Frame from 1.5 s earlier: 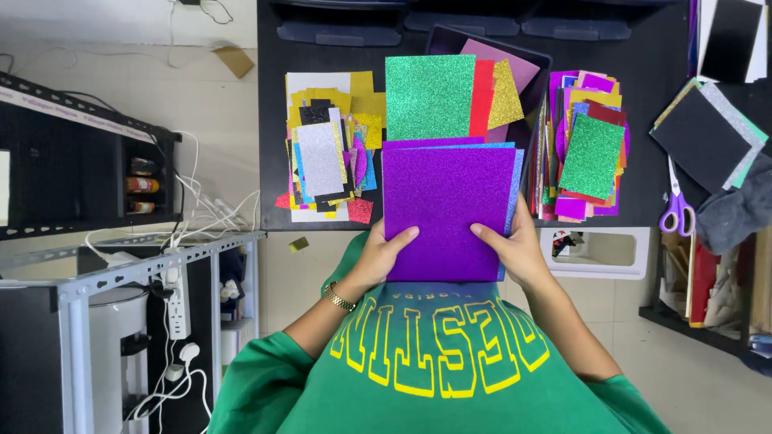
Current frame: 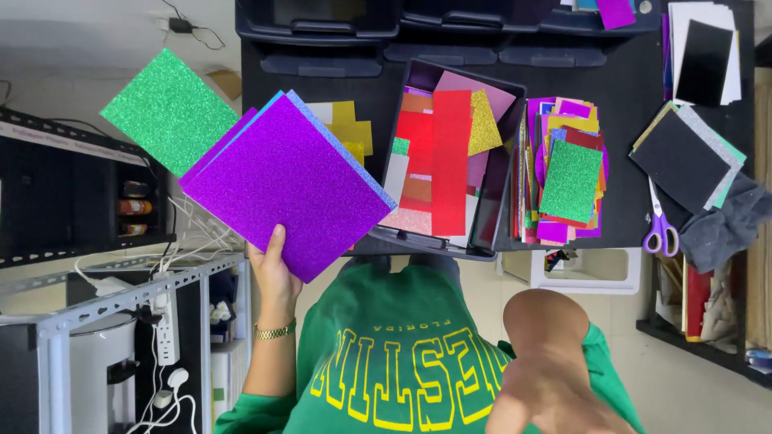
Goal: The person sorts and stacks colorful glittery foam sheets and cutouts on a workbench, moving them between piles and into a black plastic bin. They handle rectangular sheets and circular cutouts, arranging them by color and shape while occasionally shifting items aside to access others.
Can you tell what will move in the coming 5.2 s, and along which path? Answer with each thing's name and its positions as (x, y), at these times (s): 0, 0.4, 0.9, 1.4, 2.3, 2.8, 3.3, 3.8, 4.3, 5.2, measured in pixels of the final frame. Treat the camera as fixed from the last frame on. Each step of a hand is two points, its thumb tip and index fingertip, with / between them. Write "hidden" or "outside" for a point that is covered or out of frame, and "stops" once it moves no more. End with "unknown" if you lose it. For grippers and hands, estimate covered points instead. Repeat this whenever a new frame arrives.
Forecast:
stack of purple and blue glitter sheets: (289, 187) (285, 182) (310, 201) (352, 213) (375, 243) (364, 230) (380, 203) (366, 215) (363, 225) (371, 206)
long green glitter sheet: (171, 115) (165, 115) (207, 129) (306, 119) (324, 182) (312, 175) (352, 147) (348, 157) (304, 171) (318, 148)
gold glitter sheet: (482, 123) (482, 123) (486, 130) (429, 239) (365, 301) (362, 290) (345, 253) (407, 289) (379, 272) (387, 256)
small pink sheet: (485, 93) (485, 93) (485, 93) (485, 93) (461, 104) (434, 91) (357, 274) (349, 284) (333, 286) (345, 274)
large pink sheet: hidden hidden hidden hidden hidden (440, 164) (440, 164) (440, 164) (468, 159) (569, 65)
left hand: (277, 222)/(267, 224) (281, 225)/(261, 212) (300, 241)/(274, 224) (309, 236)/(314, 222) (344, 303)/(334, 275) (343, 295)/(332, 267) (338, 258)/(340, 242) (358, 276)/(343, 248) (333, 283)/(317, 259) (337, 268)/(330, 246)
right hand: (539, 257)/(533, 240) (503, 204)/(495, 191) (501, 131)/(505, 107) (454, 203)/(439, 194) (460, 125)/(437, 99) (480, 86)/(472, 84) (387, 237)/(374, 218) (364, 246)/(357, 231) (466, 153)/(472, 111) (643, 89)/(654, 67)

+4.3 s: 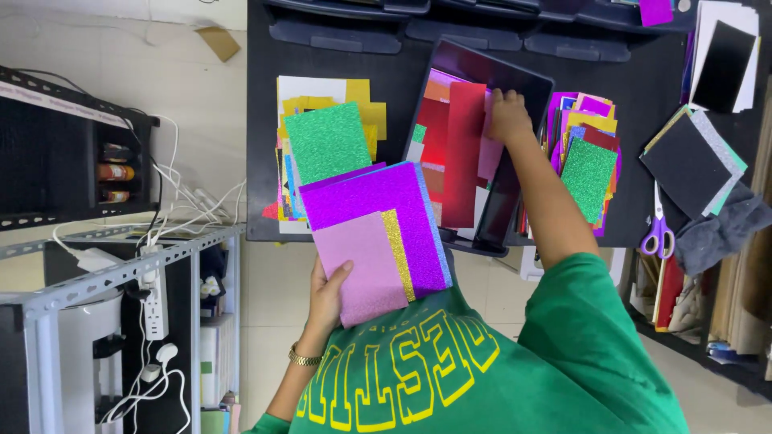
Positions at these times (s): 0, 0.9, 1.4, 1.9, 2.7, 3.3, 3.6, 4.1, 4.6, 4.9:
stack of purple and blue glitter sheets: (386, 205) (399, 186) (373, 165) (339, 177) (413, 213) (425, 224) (424, 244) (449, 217) (603, 215) (609, 187)
long green glitter sheet: (328, 143) (348, 118) (378, 94) (351, 106) (394, 96) (402, 118) (406, 129) (413, 146) (602, 112) (597, 102)
gold glitter sheet: (397, 253) (410, 240) hidden hidden hidden hidden hidden hidden hidden hidden
small pink sheet: (359, 268) (374, 253) (368, 241) (346, 236) hidden hidden hidden hidden hidden hidden
large pink sheet: (491, 142) (641, 54) (487, 182) (549, 72) (407, 219) (429, 241) (449, 237) (479, 232) (646, 222) (649, 188)
dark red metallic sheet: hidden (531, 78) (434, 264) (417, 213) (418, 141) (445, 161) (459, 172) (481, 189) (630, 154) (630, 130)
left hand: (353, 263)/(337, 237) (362, 248)/(354, 225) (349, 228)/(350, 204) (371, 244)/(354, 212) (395, 250)/(384, 225) (386, 238)/(386, 227) (391, 260)/(389, 229) (417, 245)/(415, 216) (579, 213)/(565, 186) (591, 190)/(574, 170)
right hand: (487, 135)/(497, 92) (715, 87)/(733, 65) (559, 184)/(547, 163) (592, 111)/(610, 88) (439, 235)/(454, 186) (434, 230)/(440, 211) (433, 242)/(432, 211) (472, 236)/(477, 214) (609, 234)/(622, 211) (618, 201)/(626, 177)

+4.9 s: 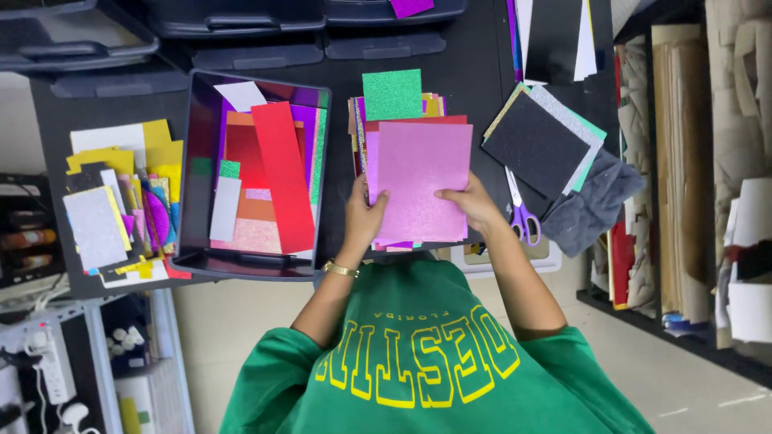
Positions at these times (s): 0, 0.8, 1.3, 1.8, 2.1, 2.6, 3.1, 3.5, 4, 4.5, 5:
stack of purple and blue glitter sheets: (417, 183) (435, 181) (449, 181) (531, 186) (518, 175) (523, 125) (508, 135) (513, 132) (522, 128) (491, 139) (469, 148)
long green glitter sheet: (393, 96) (377, 107) (387, 134) (385, 162) (389, 152) stops
large pink sheet: (423, 182) (441, 181) (455, 183) (531, 186) (518, 175) (525, 125) (510, 136) (514, 133) (523, 129) (493, 140) (469, 150)
dark red metallic sheet: (420, 121) (444, 119) (458, 122) (501, 111) (526, 105) (566, 94) (551, 112) (556, 118) (566, 119) (524, 116) (483, 104)
pile of multicolored sheet offcuts: (428, 108) (428, 108) (428, 108) (428, 108) (428, 108) (428, 108) (428, 108) (428, 108) (428, 108) (428, 108) (430, 148)
left hand: (389, 191)/(372, 172) (371, 179)/(378, 170) (374, 179)/(380, 170) (377, 184)/(361, 160) (415, 168)/(401, 135) (422, 169)/(414, 135) (422, 167)/(412, 134) (424, 166)/(414, 131) (428, 161)/(416, 128) stops
right hand: (435, 196)/(443, 168) (451, 199)/(457, 181) (465, 199)/(469, 180) (558, 213)/(553, 193) (545, 206)/(538, 175) (517, 150)/(535, 141) (504, 156)/(519, 151) (507, 154)/(522, 150) (513, 151)/(528, 149) (493, 160)/(501, 154) (481, 165)/(482, 146)

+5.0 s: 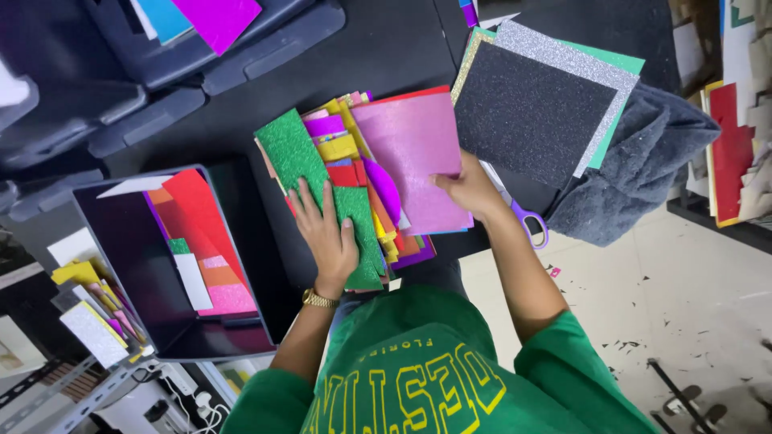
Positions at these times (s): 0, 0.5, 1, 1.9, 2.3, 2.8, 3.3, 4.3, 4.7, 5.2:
stack of purple and blue glitter sheets: (413, 160) (418, 164) (417, 166) (395, 176) (397, 179) (386, 176) (377, 174) (364, 230) (450, 207) (575, 180)
long green glitter sheet: (314, 193) (316, 204) (331, 204) (333, 206) (339, 204) (333, 211) (340, 210) (323, 215) stops
large pink sheet: (413, 163) (422, 162) (426, 162) (405, 172) (407, 172) (395, 169) (384, 160) (382, 215) (466, 193) (584, 171)
dark red metallic sheet: (416, 93) (409, 96) (404, 100) (372, 112) (374, 113) (366, 122) (362, 131) (333, 139) (440, 102) (596, 88)
pile of multicolored sheet offcuts: (350, 190) (361, 190) (370, 188) (365, 192) (366, 192) (362, 196) (364, 197) (353, 200) (363, 200) (362, 205)
light blue glitter sheet: hidden hidden hidden hidden hidden hidden hidden hidden (358, 257) (446, 218)
left hand: (347, 219)/(326, 181) (335, 220)/(275, 196) (337, 222)/(278, 201) (337, 225)/(271, 200) (344, 225)/(281, 201) (339, 231)/(275, 205) (347, 228)/(277, 203) (332, 232)/(275, 207) (341, 233)/(281, 206) (339, 230)/(274, 207)
right hand: (432, 180)/(430, 151) (435, 169)/(442, 131) (434, 170)/(439, 126) (408, 178)/(402, 138) (416, 178)/(411, 144) (395, 169)/(399, 146) (385, 177)/(383, 156) (396, 198)/(385, 170) (498, 169)/(493, 147) (618, 163)/(634, 123)

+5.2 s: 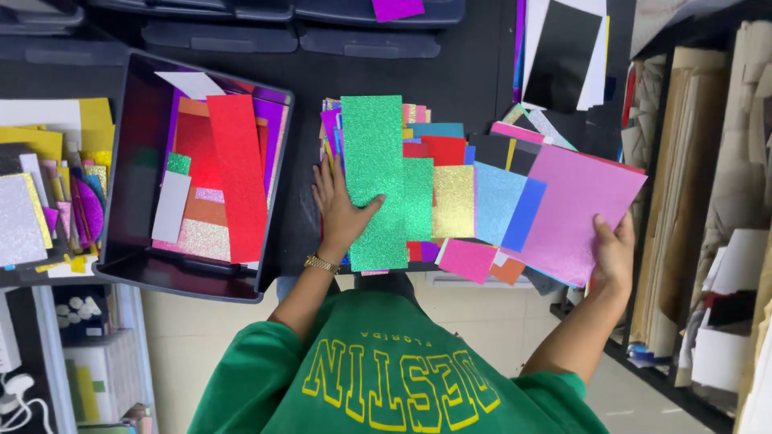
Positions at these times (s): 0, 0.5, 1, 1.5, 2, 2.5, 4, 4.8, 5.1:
stack of purple and blue glitter sheets: (577, 215) (563, 220) (541, 213) (541, 213) (541, 213) (539, 200) (551, 214) (589, 212) (538, 181)
long green glitter sheet: (375, 182) (413, 154) stops
large pink sheet: (577, 215) (560, 220) (540, 214) (540, 214) (540, 214) (543, 200) (561, 215) (597, 189) hidden
dark red metallic sheet: (603, 160) (597, 173) (579, 169) (579, 169) (580, 161) (581, 154) hidden hidden hidden
light blue glitter sheet: (497, 205) (503, 198) (495, 198) (495, 198) (495, 198) (495, 193) (513, 199) (540, 210) (531, 216)
left hand: (385, 195)/(334, 154) (467, 246)/(487, 203) (467, 242)/(487, 203) (477, 235)/(477, 191) (466, 227)/(482, 188) (464, 234)/(485, 196) (490, 161)/(515, 148) (522, 155)/(553, 113) (582, 66)/(602, 42)
right hand: (596, 217)/(611, 195) (567, 226)/(584, 213) (573, 247)/(593, 244) (490, 267)/(490, 271) (485, 253)/(484, 248) (475, 232)/(482, 238) (490, 234)/(490, 242) (501, 250)/(528, 262) (491, 242)/(504, 247)

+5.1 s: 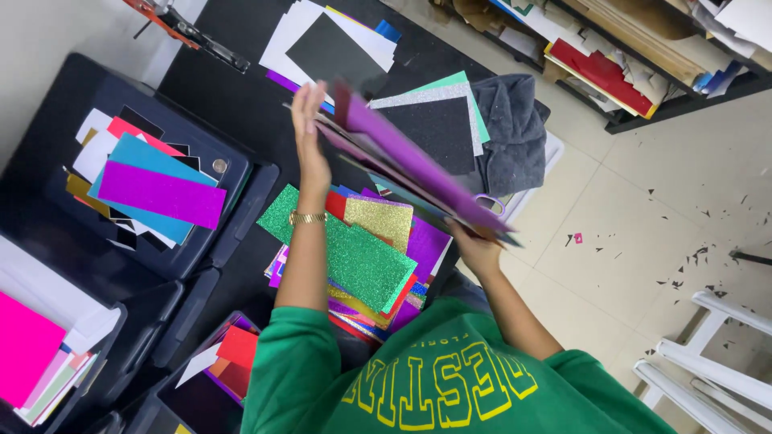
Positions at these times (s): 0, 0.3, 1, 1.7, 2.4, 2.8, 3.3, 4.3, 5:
stack of purple and blue glitter sheets: (410, 163) (407, 188) (419, 201) (416, 196) (418, 197) (399, 211) (416, 196) (399, 205) (407, 189)
large pink sheet: hidden hidden hidden hidden hidden hidden hidden (396, 201) (405, 182)
light blue glitter sheet: (438, 184) (436, 197) (432, 230) (426, 224) hidden hidden hidden hidden hidden
left hand: (308, 123)/(307, 84) (318, 143)/(345, 135) (362, 191)/(368, 153) (357, 180)/(361, 159) (348, 167)/(364, 159) (311, 174)/(337, 145) (326, 159)/(359, 154) (384, 288)/(392, 285) (465, 246)/(444, 240)
right hand: (446, 222)/(457, 214) (443, 223)/(449, 215) (449, 249)/(452, 227) (459, 255)/(456, 231) (470, 236)/(469, 218) (458, 241)/(467, 218) (463, 237)/(478, 216) (422, 214)/(400, 194) (433, 197)/(413, 174)

